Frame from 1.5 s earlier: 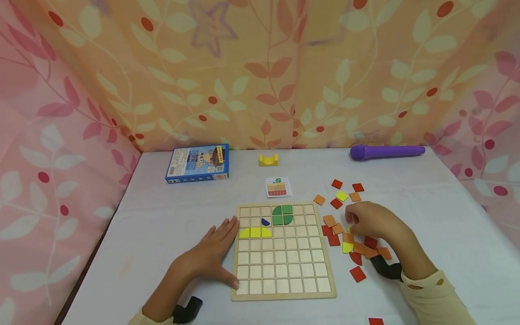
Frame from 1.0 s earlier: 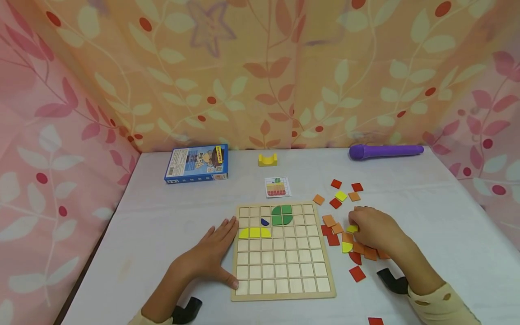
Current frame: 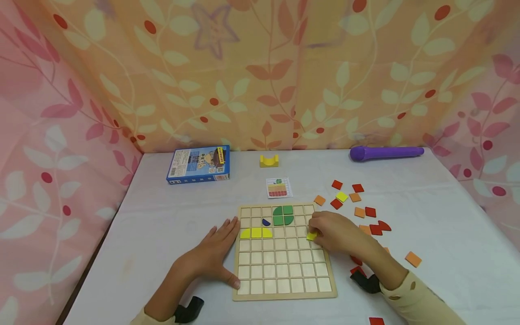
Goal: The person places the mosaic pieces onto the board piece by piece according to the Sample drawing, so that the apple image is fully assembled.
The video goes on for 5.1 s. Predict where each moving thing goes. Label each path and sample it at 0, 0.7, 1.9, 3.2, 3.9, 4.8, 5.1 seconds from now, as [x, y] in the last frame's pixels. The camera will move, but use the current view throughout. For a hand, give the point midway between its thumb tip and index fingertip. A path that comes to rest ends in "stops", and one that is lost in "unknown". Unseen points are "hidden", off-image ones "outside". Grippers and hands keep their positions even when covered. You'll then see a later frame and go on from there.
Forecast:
yellow quarter-circle tile: [312, 237] [285, 236] [280, 232] stops
yellow square tile: [342, 197] [342, 197] hidden [345, 201] [318, 215] [293, 231] [293, 231]
right hand: [314, 241] [288, 240] [325, 209] [349, 206] [324, 219] [299, 233] [304, 237]

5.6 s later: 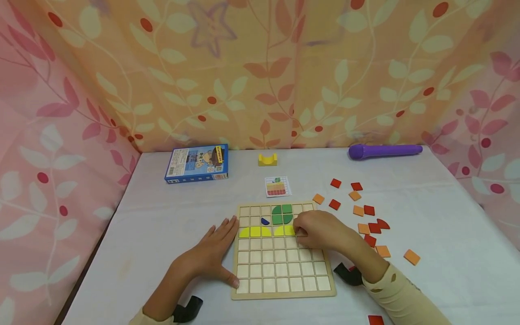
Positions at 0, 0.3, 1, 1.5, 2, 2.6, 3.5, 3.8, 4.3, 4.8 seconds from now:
yellow square tile: [346, 245] [346, 245] [346, 244] [340, 244] [340, 241] [336, 233] [299, 229] stops
right hand: [299, 237] [321, 227] [346, 254] [337, 254] [338, 250] [337, 240] [301, 235] [300, 235] [305, 233] [319, 201]

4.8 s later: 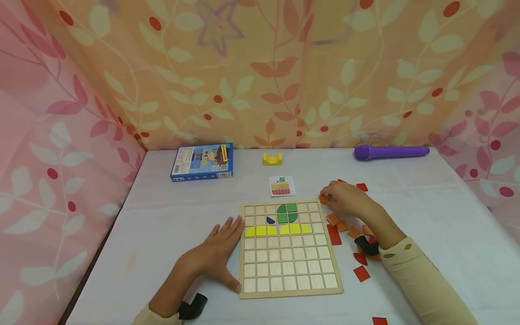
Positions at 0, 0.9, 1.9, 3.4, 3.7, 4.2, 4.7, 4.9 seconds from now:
orange square tile: [324, 199] [327, 202] [272, 234] [249, 243] stops
right hand: [324, 201] [326, 207] [274, 236] [265, 248] [305, 231] [334, 218] [329, 219] [322, 224]

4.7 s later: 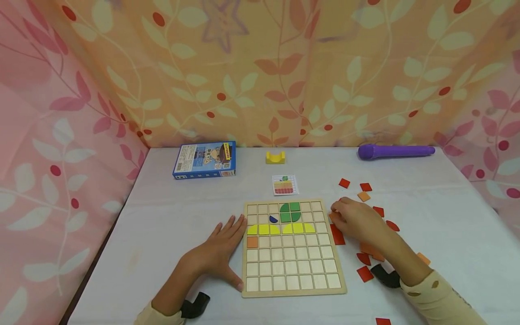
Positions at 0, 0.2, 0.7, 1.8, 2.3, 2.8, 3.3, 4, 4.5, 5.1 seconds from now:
orange square tile: [332, 218] [328, 219] [302, 231] hidden hidden [263, 241] stops
orange square tile: hidden hidden [335, 217] [335, 217] [335, 217] [335, 217] [335, 217] [338, 217] [332, 219] [306, 229]
right hand: [332, 219] [326, 224] [302, 235] [259, 247] [256, 244] [265, 245] [303, 240] [337, 222] [329, 223] [304, 234]

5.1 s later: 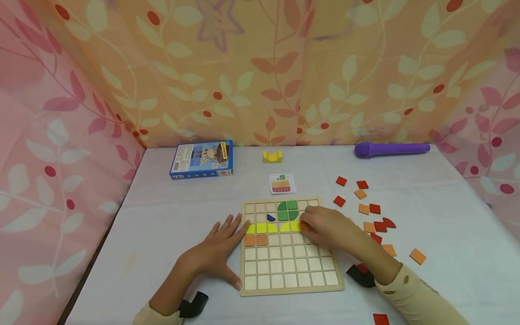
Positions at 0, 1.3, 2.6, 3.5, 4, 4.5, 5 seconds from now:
orange square tile: [304, 227] [272, 239] stops
orange square tile: [347, 222] [347, 222] [348, 224] [343, 225] [341, 223] [315, 233] [288, 238]
right hand: [301, 232] [271, 243] [345, 229] [339, 226] [337, 225] [312, 234] [287, 241]

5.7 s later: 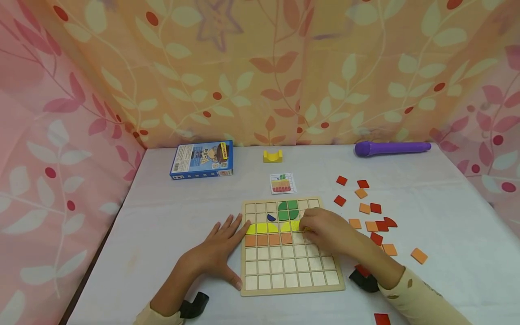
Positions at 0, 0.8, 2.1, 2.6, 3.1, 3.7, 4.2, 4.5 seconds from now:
orange square tile: [354, 223] [355, 223] [344, 228] [311, 236] [296, 238] stops
red square tile: [382, 320] [382, 320] [382, 320] [382, 320] [382, 320] [382, 320] [379, 319] [373, 274]
right hand: [303, 236] [354, 226] [341, 232] [310, 241] [298, 243] [343, 245] [379, 313] [372, 278]

